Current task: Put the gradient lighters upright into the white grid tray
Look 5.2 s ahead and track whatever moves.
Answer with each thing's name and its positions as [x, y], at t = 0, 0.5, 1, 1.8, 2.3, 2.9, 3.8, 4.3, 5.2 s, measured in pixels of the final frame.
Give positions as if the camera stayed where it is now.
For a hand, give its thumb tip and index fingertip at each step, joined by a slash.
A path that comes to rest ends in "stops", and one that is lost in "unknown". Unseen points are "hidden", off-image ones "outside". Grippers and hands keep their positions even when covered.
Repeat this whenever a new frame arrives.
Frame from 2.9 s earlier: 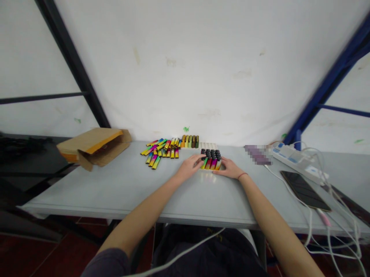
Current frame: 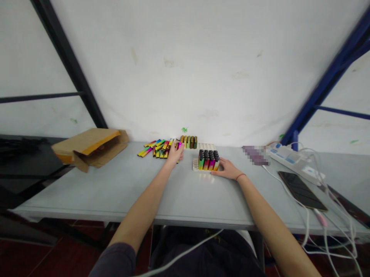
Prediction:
magenta-yellow gradient lighter: [179, 146] [181, 150] [185, 153] [189, 156] [197, 156] stops
blue-yellow gradient lighter: hidden hidden hidden [178, 156] [178, 156] [178, 156] [178, 157] [178, 143] [177, 148]
left hand: [186, 143]/[181, 145] [179, 140]/[182, 151] [183, 147]/[185, 155] [189, 146]/[190, 149] [198, 153]/[199, 151] [198, 155]/[200, 151] [178, 161]/[178, 157] [181, 146]/[182, 148] [174, 141]/[178, 149]

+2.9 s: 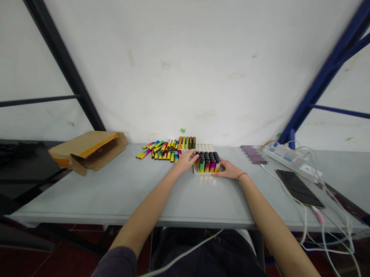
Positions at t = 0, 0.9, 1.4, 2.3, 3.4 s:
blue-yellow gradient lighter: [176, 157] [177, 158] [177, 144] [176, 149] [192, 156]
left hand: [197, 155]/[199, 151] [177, 163]/[177, 158] [180, 147]/[181, 149] [173, 142]/[177, 150] [196, 160]/[196, 156]

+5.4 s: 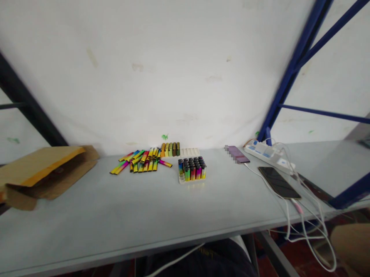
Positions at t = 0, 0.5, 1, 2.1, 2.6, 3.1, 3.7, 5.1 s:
magenta-yellow gradient lighter: [165, 163] [165, 163] [165, 163] [167, 161] [164, 165] [164, 165] [166, 166] [182, 170]

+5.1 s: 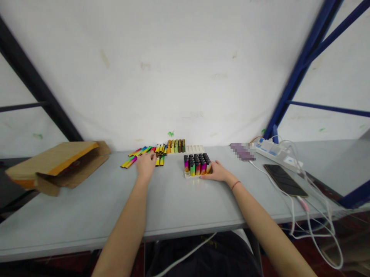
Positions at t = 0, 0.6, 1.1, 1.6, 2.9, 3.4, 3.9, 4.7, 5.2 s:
green-yellow gradient lighter: [162, 160] [168, 164] [171, 156] [172, 159] [174, 157] [182, 165] [185, 168] stops
left hand: [157, 154]/[159, 156] [169, 167]/[169, 167] [177, 156]/[173, 157] [170, 152]/[172, 162] [175, 150]/[174, 155] [182, 164]/[179, 160] [186, 166]/[185, 162] [188, 164]/[186, 162] [165, 163]/[162, 164]

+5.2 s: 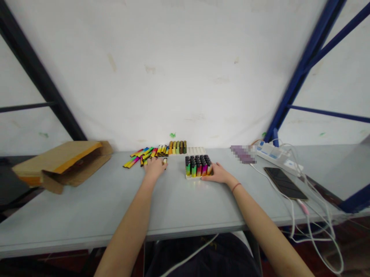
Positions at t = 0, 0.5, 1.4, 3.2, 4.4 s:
green-yellow gradient lighter: [164, 161] [172, 156] [173, 160] [188, 170] [188, 172]
left hand: [167, 164]/[163, 165] [177, 159]/[174, 160] [170, 153]/[174, 162] [189, 169]/[189, 165] [158, 162]/[150, 159]

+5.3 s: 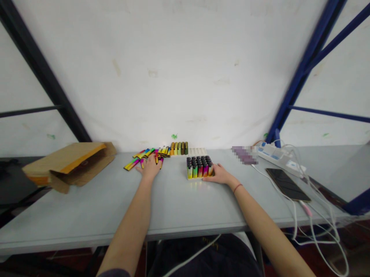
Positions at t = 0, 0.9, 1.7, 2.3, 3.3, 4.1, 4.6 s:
white grid tray: [200, 175] [200, 175] [200, 175] [200, 175] [206, 174] stops
magenta-yellow gradient lighter: hidden [165, 162] [172, 157] [179, 164] [184, 166] [182, 163] [180, 162]
left hand: [161, 159]/[155, 155] [167, 163]/[164, 158] [174, 160]/[173, 159] [178, 151]/[181, 159] [183, 153]/[183, 160] [179, 157]/[182, 165] [177, 156]/[182, 164]
right hand: [203, 179]/[206, 173] [203, 180]/[206, 172] [203, 179]/[206, 172] [203, 179]/[205, 167] [209, 177]/[211, 167] [210, 177]/[213, 170] [210, 177]/[213, 170]

